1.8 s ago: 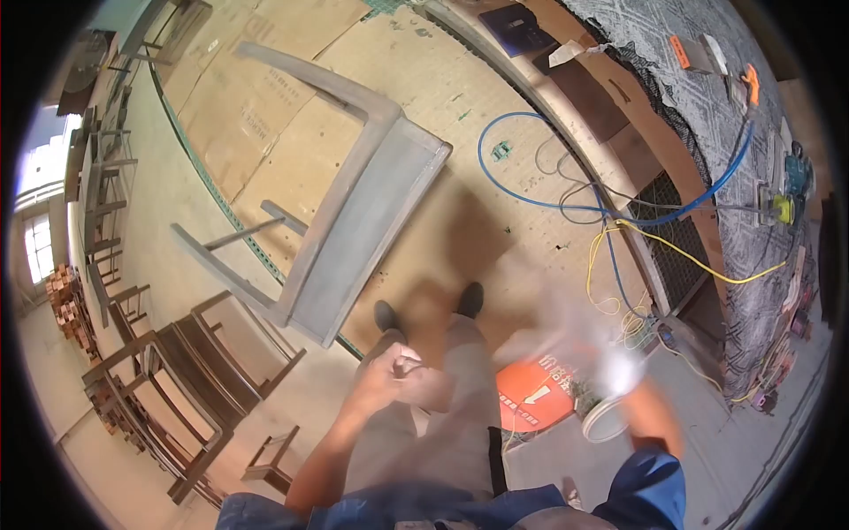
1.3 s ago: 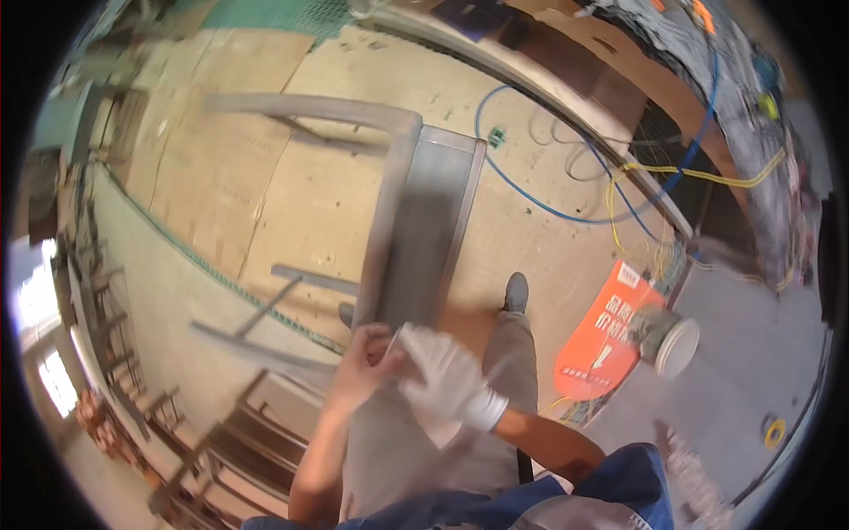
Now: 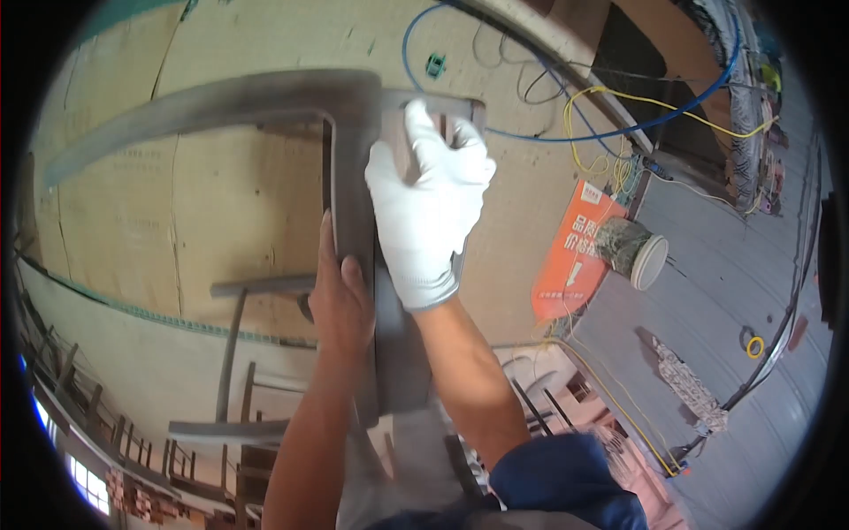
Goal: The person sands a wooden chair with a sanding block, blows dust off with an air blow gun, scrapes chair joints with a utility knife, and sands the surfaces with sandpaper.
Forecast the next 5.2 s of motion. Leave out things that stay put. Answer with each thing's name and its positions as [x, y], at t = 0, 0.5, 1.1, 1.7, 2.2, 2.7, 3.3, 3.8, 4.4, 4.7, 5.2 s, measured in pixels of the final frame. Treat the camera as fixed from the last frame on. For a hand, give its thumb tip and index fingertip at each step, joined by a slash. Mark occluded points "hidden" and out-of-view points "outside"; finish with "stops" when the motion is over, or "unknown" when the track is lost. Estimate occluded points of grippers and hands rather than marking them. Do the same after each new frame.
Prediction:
wooden sanding block: [422, 143] [402, 286] [415, 216] [430, 153] [436, 147] [407, 341] [403, 283] [398, 229] [407, 229] [417, 343] [394, 400]
left hand: [351, 257]/[324, 219] [328, 258]/[318, 219] [338, 254]/[323, 218] [336, 269]/[320, 234] [337, 249]/[319, 225] [330, 249]/[315, 213] [327, 242]/[312, 207] [330, 246]/[321, 210] [347, 381]/[330, 357] [340, 401]/[329, 384] [326, 412]/[299, 424]
right hand: [385, 169]/[422, 120] [374, 281]/[391, 243] [384, 234]/[429, 189] [407, 199]/[463, 158] [419, 168]/[462, 124] [383, 350]/[416, 316] [388, 299]/[423, 263] [386, 237]/[411, 197] [379, 255]/[403, 204] [442, 352]/[417, 347] [410, 392]/[391, 394]

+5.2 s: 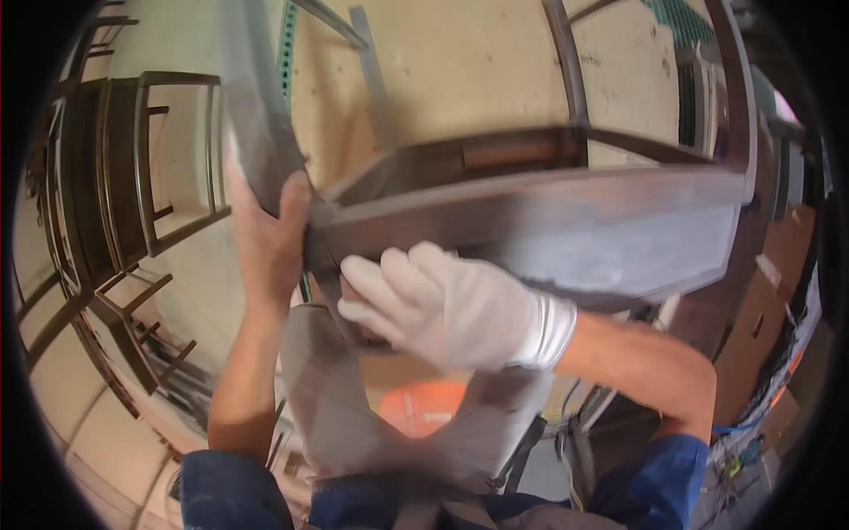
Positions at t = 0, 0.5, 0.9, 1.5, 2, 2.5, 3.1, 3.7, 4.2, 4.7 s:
wooden sanding block: [374, 299] [452, 302] [378, 286] [396, 315] [382, 326] [404, 302] [479, 290] [571, 271] [514, 264] [375, 261]
left hand: [293, 173]/[241, 128] [300, 172]/[240, 119] [305, 149]/[253, 99] [291, 147]/[227, 96] [284, 145]/[299, 94] [273, 143]/[299, 95] [281, 153]/[311, 111] [273, 158]/[301, 122] [270, 173]/[298, 163] [267, 96]/[235, 41]
right hand: [407, 321]/[386, 289] [467, 328]/[415, 295] [406, 319]/[350, 286] [415, 339]/[382, 321] [406, 340]/[384, 328] [445, 326]/[422, 316] [488, 307]/[482, 289] [565, 288]/[559, 259] [514, 290]/[502, 252] [396, 280]/[362, 226]

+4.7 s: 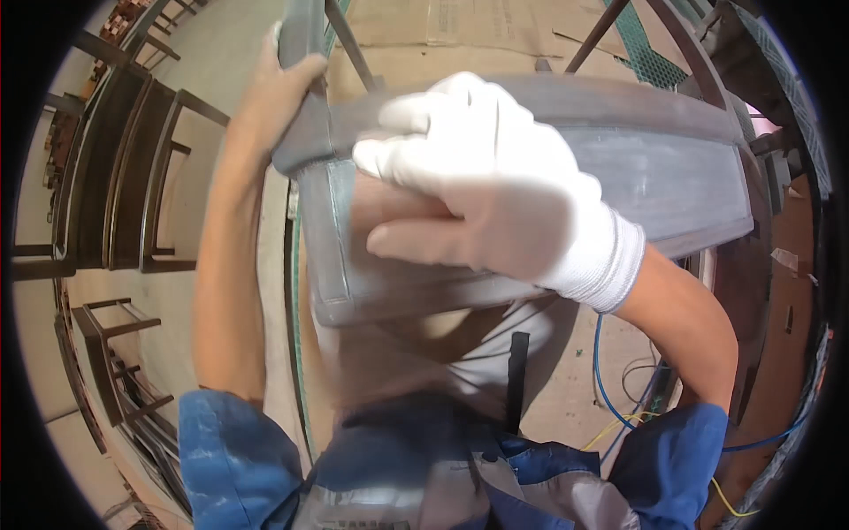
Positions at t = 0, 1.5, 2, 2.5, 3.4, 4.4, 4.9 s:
wooden sanding block: [405, 212] [331, 219] [462, 194] [354, 159] [379, 160] [451, 287] [482, 342]
left hand: [321, 63]/[302, 27] [364, 47]/[343, 17] [353, 51]/[354, 47] [314, 68]/[341, 86] [307, 56]/[341, 78] [274, 71]/[285, 64] [386, 73]/[370, 105]
right hand: [426, 246]/[398, 161] [345, 263]/[305, 176] [435, 260]/[438, 128] [384, 195]/[300, 193] [391, 218]/[414, 186] [528, 195]/[533, 160] [518, 354]/[526, 298]

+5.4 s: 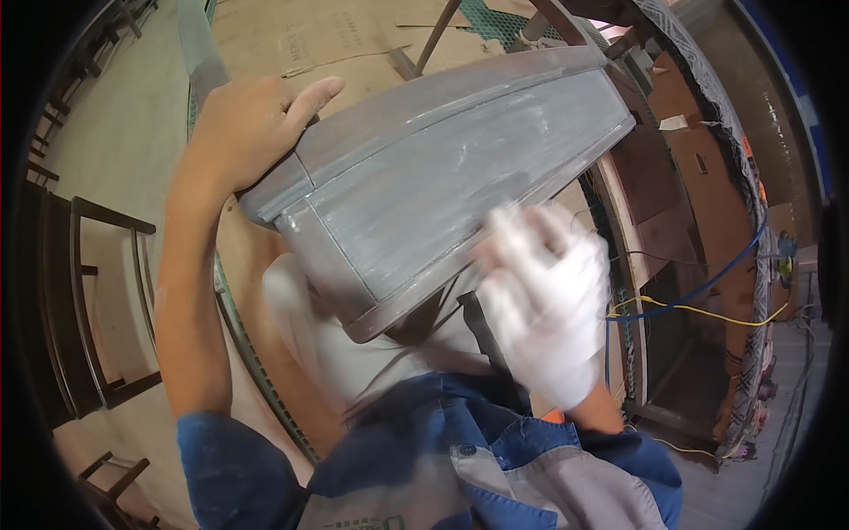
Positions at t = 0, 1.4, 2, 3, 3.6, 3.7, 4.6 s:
wooden sanding block: [501, 249] [531, 233] [497, 230] [637, 120] [620, 136] [565, 170] [468, 246]
left hand: [329, 89]/[282, 125] [344, 93]/[283, 149] [369, 87]/[324, 111] [353, 126]/[308, 109] [359, 129]/[305, 117] [372, 124]/[319, 111] [425, 119]/[339, 137]
right hand: [506, 278]/[502, 219] [516, 249]/[528, 239] [518, 237]/[514, 218] [634, 123]/[639, 115] [614, 143]/[619, 137] [567, 184]/[570, 166] [467, 287]/[455, 229]

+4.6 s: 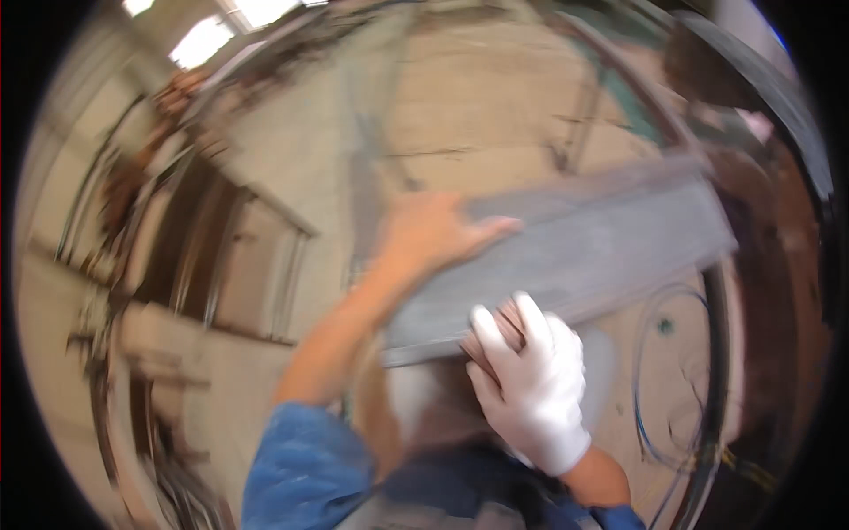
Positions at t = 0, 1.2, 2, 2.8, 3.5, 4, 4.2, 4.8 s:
wooden sanding block: [496, 337] [388, 357] [379, 323] [388, 345] [361, 345] [364, 321] [356, 317] [377, 368]
left hand: [511, 225]/[449, 225] [406, 154]/[359, 140] [430, 141]/[379, 128] [372, 180]/[344, 142] [366, 281]/[395, 249] [341, 267]/[372, 255] [345, 260]/[376, 247] [338, 258]/[380, 240]
right hand: [487, 369]/[486, 320] [411, 400]/[370, 340] [342, 346]/[305, 310] [405, 396]/[385, 320] [342, 370]/[388, 321] [344, 353]/[392, 303] [324, 355]/[373, 308] [353, 348]/[402, 355]

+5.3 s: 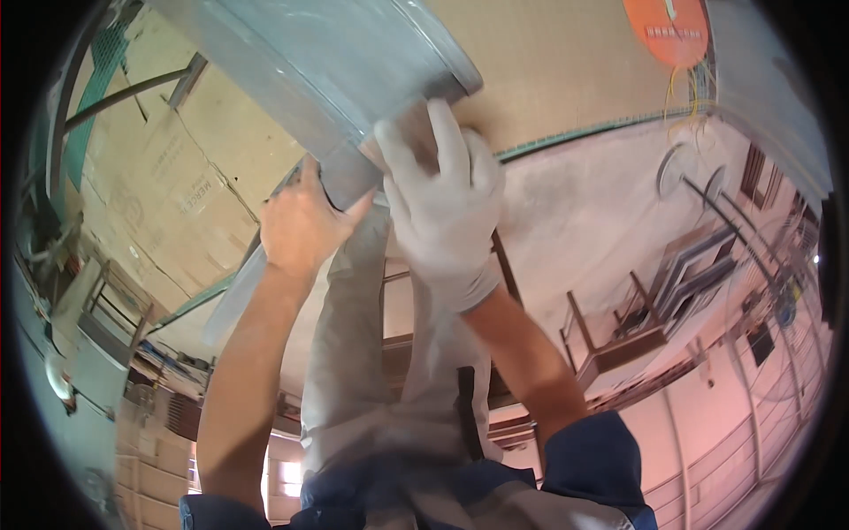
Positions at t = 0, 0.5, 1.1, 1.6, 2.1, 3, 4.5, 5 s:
wooden sanding block: [409, 139] [371, 167] [404, 126] [423, 124] [437, 159] [420, 139] hidden outside
left hand: [370, 191]/[314, 154] [252, 40]/[219, 52] [200, 9]/[179, 47] [202, 10]/[181, 57] outside/[180, 54] [205, 5]/[164, 56] [284, 44]/[244, 46] [238, 35]/[231, 29]
right hand: [403, 160]/[392, 131] [369, 203]/[385, 134] [402, 151]/[413, 114] [415, 174]/[438, 105] [429, 204]/[451, 130] [402, 188]/[427, 116] unknown

